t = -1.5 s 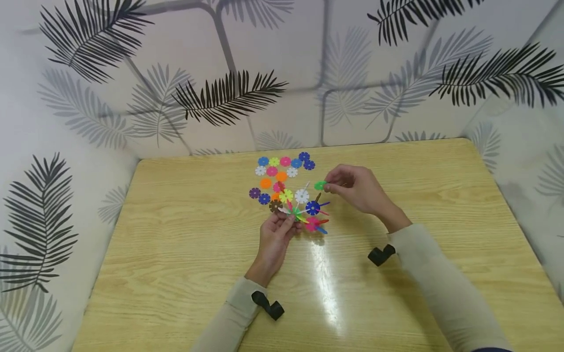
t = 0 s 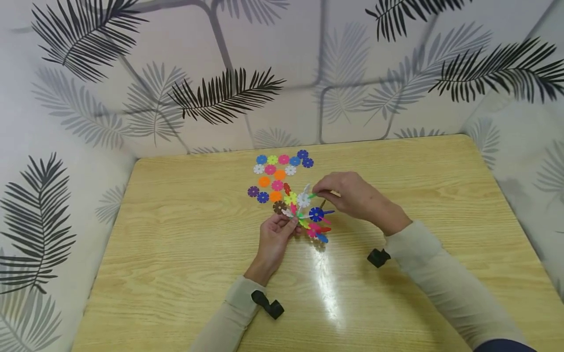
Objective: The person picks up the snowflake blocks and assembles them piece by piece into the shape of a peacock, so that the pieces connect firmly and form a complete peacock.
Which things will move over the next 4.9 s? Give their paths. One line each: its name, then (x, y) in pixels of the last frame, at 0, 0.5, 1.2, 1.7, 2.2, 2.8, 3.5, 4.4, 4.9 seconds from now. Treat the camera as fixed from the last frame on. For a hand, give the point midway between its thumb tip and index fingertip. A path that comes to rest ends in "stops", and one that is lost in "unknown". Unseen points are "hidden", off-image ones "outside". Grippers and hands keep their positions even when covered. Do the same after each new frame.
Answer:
green snowflake block: (312, 196) (313, 196) (314, 195) (316, 196) (319, 202) (320, 206) (320, 210) stops
dark blue snowflake block: (308, 162) (308, 162) (308, 162) (308, 163) (313, 176) (313, 189) (313, 194) (310, 197) (312, 199)
right hand: (315, 194) (315, 196) (319, 189) (308, 164) (314, 174) (315, 188) (315, 191) (311, 194) (312, 195)

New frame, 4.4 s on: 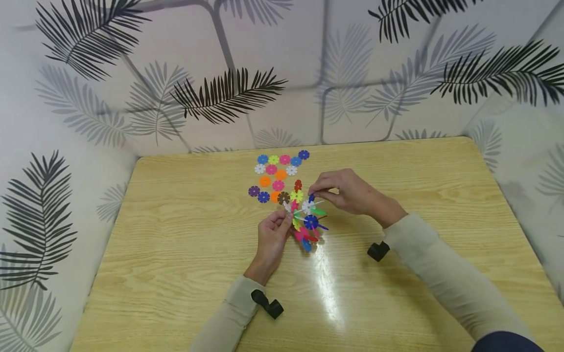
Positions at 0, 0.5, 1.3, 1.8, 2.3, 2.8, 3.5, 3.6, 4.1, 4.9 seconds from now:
multicolored snowflake block assembly: (301, 215) (302, 215) (297, 204) (296, 204) (298, 202) (303, 206) (305, 208) (307, 210) (309, 213) (309, 214)
green snowflake block: (319, 212) (321, 213) (304, 190) (304, 188) (306, 187) (321, 195) (323, 199) (326, 203) (328, 210) (328, 211)
dark blue snowflake block: (311, 198) (313, 200) (289, 185) (287, 188) (290, 184) (308, 186) (311, 188) (316, 191) (320, 197) (320, 199)
dark blue snowflake block: (304, 154) (304, 154) (304, 154) (304, 154) (304, 154) (302, 156) (320, 170) (323, 172) (315, 185) (309, 192)
right hand: (312, 194) (313, 196) (315, 215) (312, 216) (326, 195) (302, 159) (315, 173) (317, 173) (317, 181) (313, 191)

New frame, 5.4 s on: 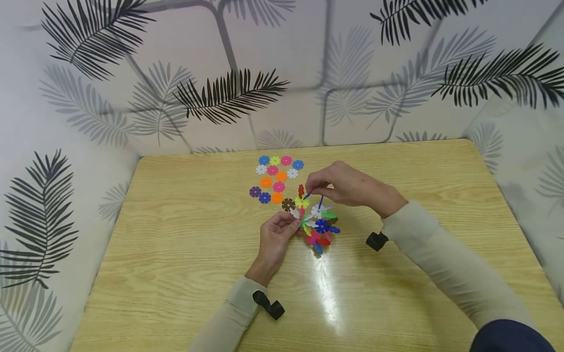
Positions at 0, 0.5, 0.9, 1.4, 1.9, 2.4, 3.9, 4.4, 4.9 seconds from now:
green snowflake block: (330, 216) (327, 212) (326, 217) (326, 221) (325, 228) (322, 233) (321, 237) (322, 235) (323, 229)
dark blue snowflake block: (321, 202) (319, 197) (322, 203) (324, 206) (325, 211) (324, 216) (325, 222) (326, 220) (323, 213)
dark blue snowflake block: (308, 196) (310, 190) (311, 195) (316, 197) (321, 200) (322, 206) (324, 213) (325, 211) (321, 203)
light blue snowflake block: (298, 164) (298, 164) (298, 165) (314, 177) (312, 189) (314, 195) (315, 201) (314, 200) (309, 193)
right hand: (310, 194) (315, 180) (300, 167) (309, 178) (313, 186) (313, 191) (313, 198) (313, 195) (300, 176)

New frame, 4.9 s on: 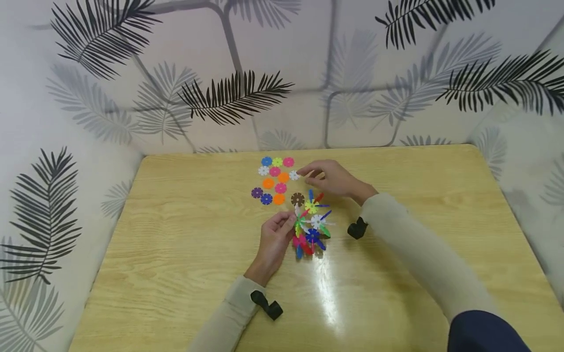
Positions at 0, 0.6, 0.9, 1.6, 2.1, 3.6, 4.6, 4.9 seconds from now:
green snowflake block: (324, 232) (325, 235) (322, 237) stops
dark blue snowflake block: (325, 215) (328, 220) (327, 222) (328, 228) (326, 228) stops
dark blue snowflake block: (323, 205) (325, 210) (325, 212) (327, 218) (326, 218) (323, 211) stops
light blue snowflake block: (311, 196) (316, 198) (316, 198) (319, 204) (318, 204) stops
white snowflake block: (294, 175) (305, 187) (306, 189) (306, 195) (302, 196) (300, 190) stops
pink snowflake block: (288, 162) (288, 162) (288, 162) (288, 162) (288, 162) (305, 180) (307, 194) (307, 196)
right hand: (302, 177) (305, 185) (307, 185) (306, 193) (302, 194) (307, 181) (309, 192) (309, 193)

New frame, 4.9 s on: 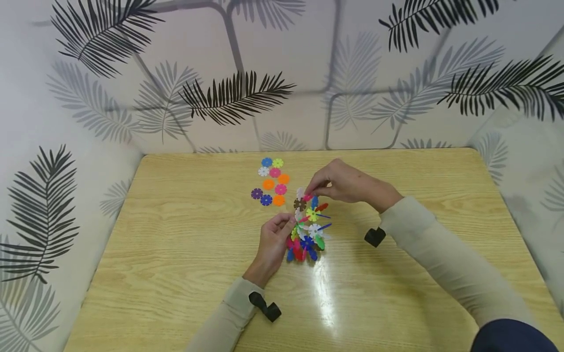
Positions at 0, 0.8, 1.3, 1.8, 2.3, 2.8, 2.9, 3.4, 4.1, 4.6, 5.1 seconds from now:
multicolored snowflake block assembly: (307, 229) (306, 231) (308, 221) (308, 216) (318, 228) (321, 233) stops
green snowflake block: (319, 242) (320, 245) (324, 228) (326, 206) (324, 207) (322, 210) (322, 210) (322, 210) (322, 210) hidden hidden
dark blue snowflake block: (325, 226) (326, 229) (323, 211) (316, 194) (310, 202) (307, 212) (307, 212) (307, 212) (307, 212) hidden hidden
dark blue snowflake block: (323, 216) (325, 220) (319, 203) (306, 189) (301, 203) hidden hidden hidden hidden hidden hidden
light blue snowflake block: (315, 202) (315, 205) (306, 194) hidden hidden hidden hidden hidden hidden hidden hidden
left hand: (296, 215) (297, 217) (295, 213) (297, 214) (308, 226) (314, 234) (315, 235) (309, 241) (296, 237) (272, 197) (269, 196)
right hand: (309, 195) (305, 196) (310, 179) (328, 186) (333, 188) (324, 190) (323, 191) (329, 194) (305, 182) (280, 197) (284, 197)

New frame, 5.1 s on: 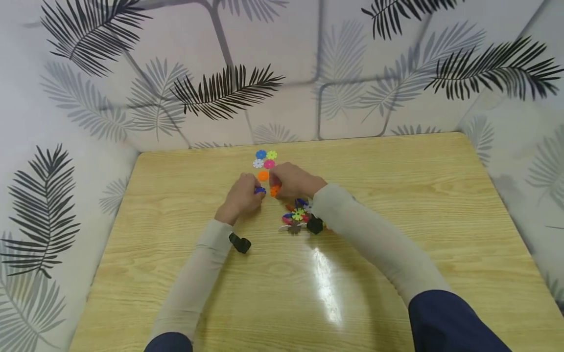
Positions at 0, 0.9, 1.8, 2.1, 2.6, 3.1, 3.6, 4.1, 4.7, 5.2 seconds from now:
dark blue snowflake block: (260, 191) (264, 196) hidden hidden (259, 197) (266, 191) (275, 203) (273, 198) (272, 189) (271, 192)
left hand: (263, 190) (265, 198) (266, 196) (264, 194) (264, 198) (268, 189) (277, 199) (275, 194) (272, 188) (271, 189)
right hand: (279, 191) (278, 191) (277, 191) (278, 192) (275, 192) (278, 185) (285, 197) (279, 183) (280, 185) (283, 179)

